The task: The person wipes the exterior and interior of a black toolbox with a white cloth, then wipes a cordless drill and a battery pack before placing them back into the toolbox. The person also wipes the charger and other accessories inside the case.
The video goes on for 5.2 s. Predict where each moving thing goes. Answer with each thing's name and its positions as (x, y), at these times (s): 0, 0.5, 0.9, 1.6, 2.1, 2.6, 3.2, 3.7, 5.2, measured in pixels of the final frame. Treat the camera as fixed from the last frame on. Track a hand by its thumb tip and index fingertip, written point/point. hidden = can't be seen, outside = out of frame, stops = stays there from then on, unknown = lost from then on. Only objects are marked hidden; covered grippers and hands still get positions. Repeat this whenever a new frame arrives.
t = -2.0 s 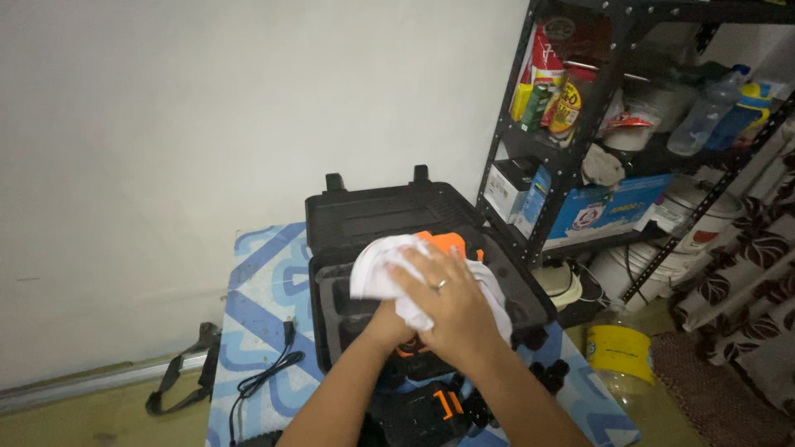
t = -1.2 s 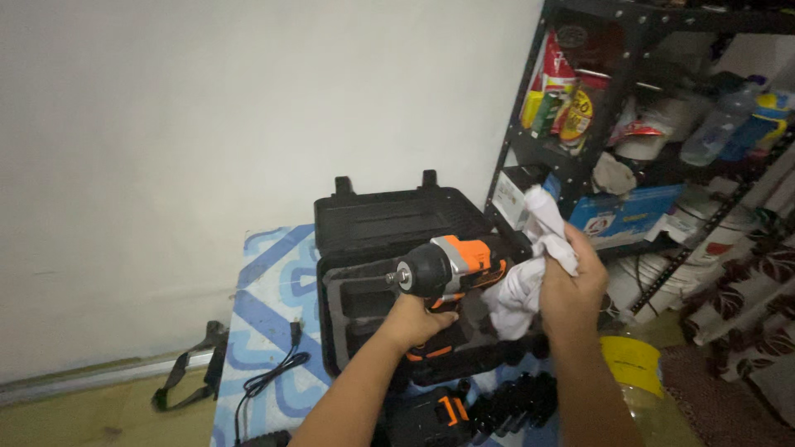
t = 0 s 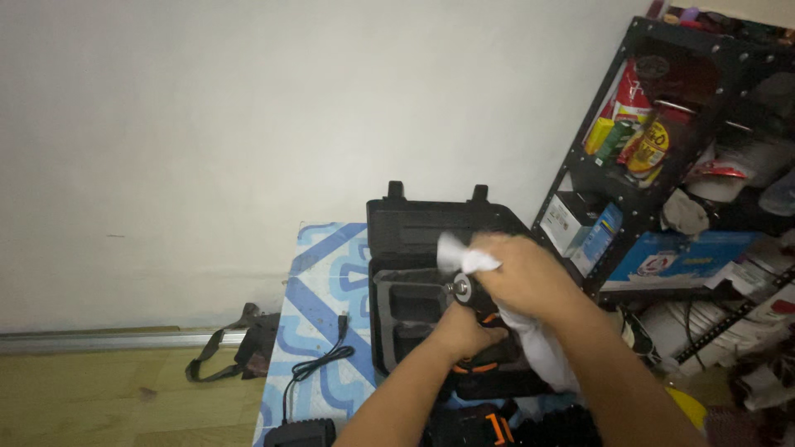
orange and black cordless impact wrench: (478, 300) (502, 272) (482, 289) (497, 297) (482, 294) (479, 294) (481, 294) (488, 291) (481, 283)
white cloth: (519, 310) (489, 290) (514, 296) (555, 313) (536, 308) (539, 291) (533, 303) (543, 287) (509, 313)
left hand: (506, 335)/(501, 296) (499, 333)/(505, 300) (492, 328)/(488, 283) (502, 337)/(496, 289) (496, 334)/(488, 288) (498, 333)/(490, 289) (502, 333)/(494, 283) (499, 332)/(492, 291) (490, 328)/(477, 307)
right hand: (483, 266)/(473, 243) (444, 308)/(429, 284) (527, 265)/(524, 237) (567, 264)/(561, 251) (550, 316)/(544, 277) (546, 306)/(531, 266) (558, 297)/(554, 254) (560, 277)/(544, 249) (520, 345)/(509, 311)

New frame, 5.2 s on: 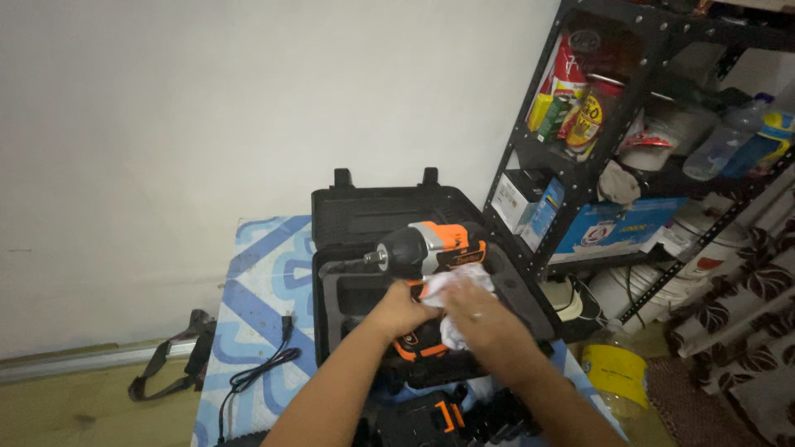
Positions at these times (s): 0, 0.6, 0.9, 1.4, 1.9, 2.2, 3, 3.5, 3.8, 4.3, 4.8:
orange and black cordless impact wrench: (430, 267) (414, 272) (419, 277) (380, 275) (397, 285) (398, 297) (375, 349) (351, 317) (355, 272) (356, 300) (336, 322)
white cloth: (455, 296) (451, 278) (463, 297) (438, 295) (454, 386) (436, 388) (506, 359) (441, 398) (378, 385) (497, 356) (395, 281)
left hand: (440, 311)/(428, 290) (441, 312)/(435, 271) (438, 318)/(435, 284) (420, 298)/(410, 275) (432, 329)/(424, 302) (422, 340)/(427, 317) (346, 359)/(399, 354) (321, 326)/(384, 328) (295, 304)/(370, 294) (300, 307)/(388, 302) (399, 355)/(377, 312)
right hand: (467, 326)/(453, 294) (465, 264)/(467, 226) (488, 247)/(466, 244) (452, 261)/(436, 248) (439, 430)/(447, 409) (403, 430)/(408, 402) (383, 256)/(399, 213) (393, 363)/(410, 309) (328, 399)/(350, 327) (425, 332)/(457, 265) (334, 311)/(349, 249)

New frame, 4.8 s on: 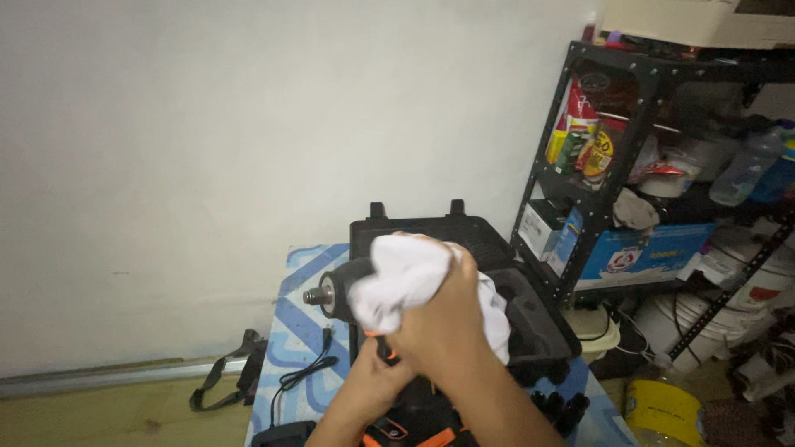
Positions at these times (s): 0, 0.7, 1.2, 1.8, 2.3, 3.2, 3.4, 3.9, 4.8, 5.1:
orange and black cordless impact wrench: (373, 325) (417, 285) (429, 270) (396, 267) (386, 295) (393, 316) (372, 290) (382, 303) (405, 294) (452, 310)
white cloth: (416, 279) (501, 278) (492, 278) (412, 305) (421, 331) (488, 306) (392, 359) (425, 348) (453, 294) (405, 332)
left hand: (425, 354)/(407, 320) (428, 304)/(428, 289) (464, 314)/(422, 261) (431, 323)/(431, 279) (427, 339)/(413, 298) (403, 356)/(420, 335) (405, 349)/(412, 327) (418, 355)/(423, 326) (432, 337)/(414, 289) (414, 348)/(392, 286)
right hand: (371, 302)/(382, 254) (455, 260)/(455, 248) (425, 278)/(452, 256) (414, 306)/(413, 267) (420, 329)/(426, 280) (492, 304)/(493, 252) (395, 363)/(387, 317) (424, 338)/(448, 285) (412, 353)/(427, 321) (438, 341)/(449, 324)

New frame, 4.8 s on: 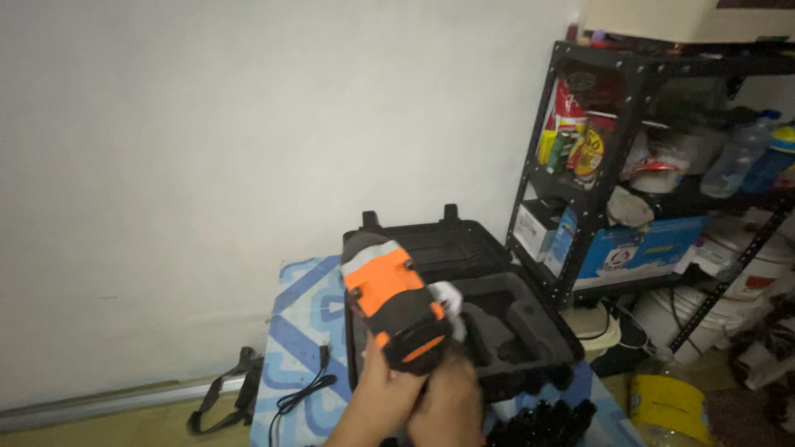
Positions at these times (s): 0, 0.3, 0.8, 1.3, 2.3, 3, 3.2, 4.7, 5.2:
orange and black cordless impact wrench: (397, 310) (447, 324) (483, 291) (461, 301) (456, 321) (462, 353) (464, 334) (478, 314) (510, 285)
white cloth: (447, 308) (397, 347) (333, 312) (429, 356) (394, 337) (467, 298) (474, 263) (411, 293) (430, 282)
left hand: (427, 354)/(406, 305) (410, 366)/(384, 302) (348, 333)/(319, 297) (462, 416)/(462, 397) (387, 320)/(406, 317) (459, 326)/(471, 306) (436, 272)/(438, 256) (425, 275)/(415, 258) (430, 274)/(432, 262)
right hand: (408, 371)/(422, 337) (434, 357)/(445, 338) (488, 297)/(466, 299) (451, 319)/(433, 322) (456, 342)/(446, 344) (445, 374)/(445, 365) (446, 380)/(452, 360) (467, 351)/(487, 319) (507, 318)/(507, 308)

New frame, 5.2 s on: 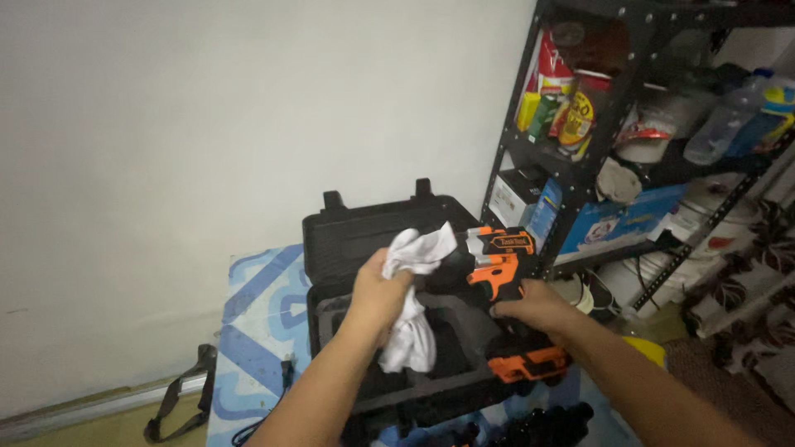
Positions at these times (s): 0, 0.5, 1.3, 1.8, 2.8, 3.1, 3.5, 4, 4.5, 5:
orange and black cordless impact wrench: (497, 273) (489, 289) (487, 294) (478, 292) (482, 289) (483, 286) (476, 288) (470, 282) (475, 282) (481, 288)
white cloth: (410, 296) (384, 329) (397, 351) (402, 351) (404, 346) (404, 346) (404, 346) (404, 346) (404, 346) (404, 370)
left hand: (407, 271)/(409, 255) (371, 286)/(359, 279) (401, 320)/(395, 308) (402, 319)/(394, 307) (475, 325)/(469, 271) (469, 317)/(470, 270) (486, 366)/(508, 328) (497, 378)/(507, 347) (471, 332)/(474, 316) (393, 343)/(401, 300)
right hand: (494, 312)/(493, 299) (492, 316)/(496, 307) (491, 311)/(504, 303) (481, 315)/(503, 298) (479, 330)/(489, 297) (487, 328)/(488, 301) (525, 349)/(515, 324) (457, 300)/(462, 263) (458, 300)/(455, 283) (406, 380)/(426, 321)

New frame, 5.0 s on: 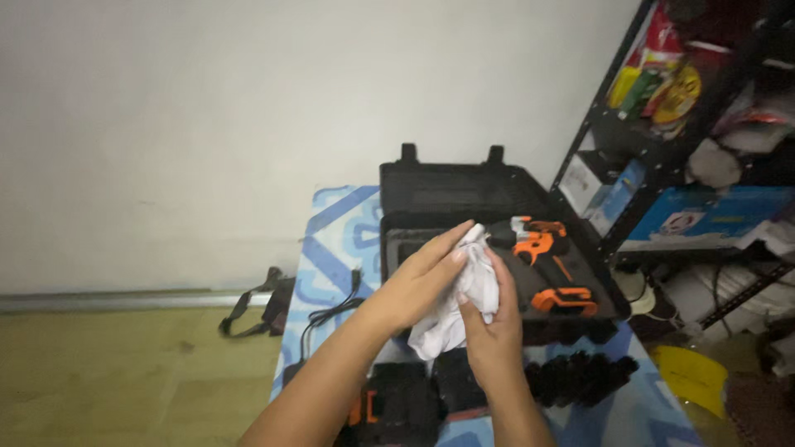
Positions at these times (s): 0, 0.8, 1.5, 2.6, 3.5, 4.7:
white cloth: (457, 296) (366, 323) (360, 335) (500, 280) (432, 255) (445, 239)
black battery charger with cord: hidden (301, 417) (301, 412) (452, 265) (401, 264) (414, 230)
left hand: (457, 261)/(466, 231) outside/(336, 353) outside/(329, 363) (446, 270)/(420, 223) (419, 285)/(382, 231) (415, 217)/(401, 205)
right hand: (460, 298)/(486, 253) (381, 368)/(373, 318) (375, 378)/(353, 333) (475, 279)/(508, 241) (440, 281)/(433, 238) (439, 270)/(429, 227)

